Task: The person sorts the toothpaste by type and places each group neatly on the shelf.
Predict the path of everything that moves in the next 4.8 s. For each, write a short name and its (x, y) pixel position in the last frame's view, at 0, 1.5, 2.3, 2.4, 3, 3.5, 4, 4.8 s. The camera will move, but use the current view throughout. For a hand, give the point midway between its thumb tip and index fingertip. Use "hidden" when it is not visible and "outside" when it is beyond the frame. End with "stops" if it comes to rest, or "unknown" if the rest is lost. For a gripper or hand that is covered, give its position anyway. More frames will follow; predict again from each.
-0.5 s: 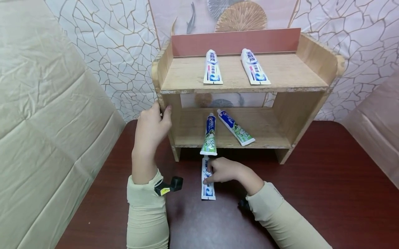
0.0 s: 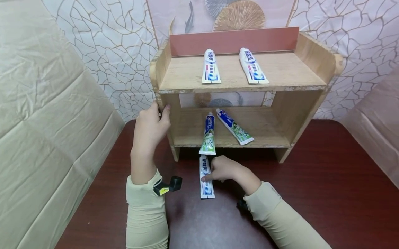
white and blue toothpaste tube: (206, 178) (204, 180) (202, 180) (205, 175) (201, 92) (187, 73) (179, 75) (172, 70)
right hand: (212, 179) (211, 181) (211, 179) (213, 175) (205, 100) (192, 76) (186, 76) (182, 65)

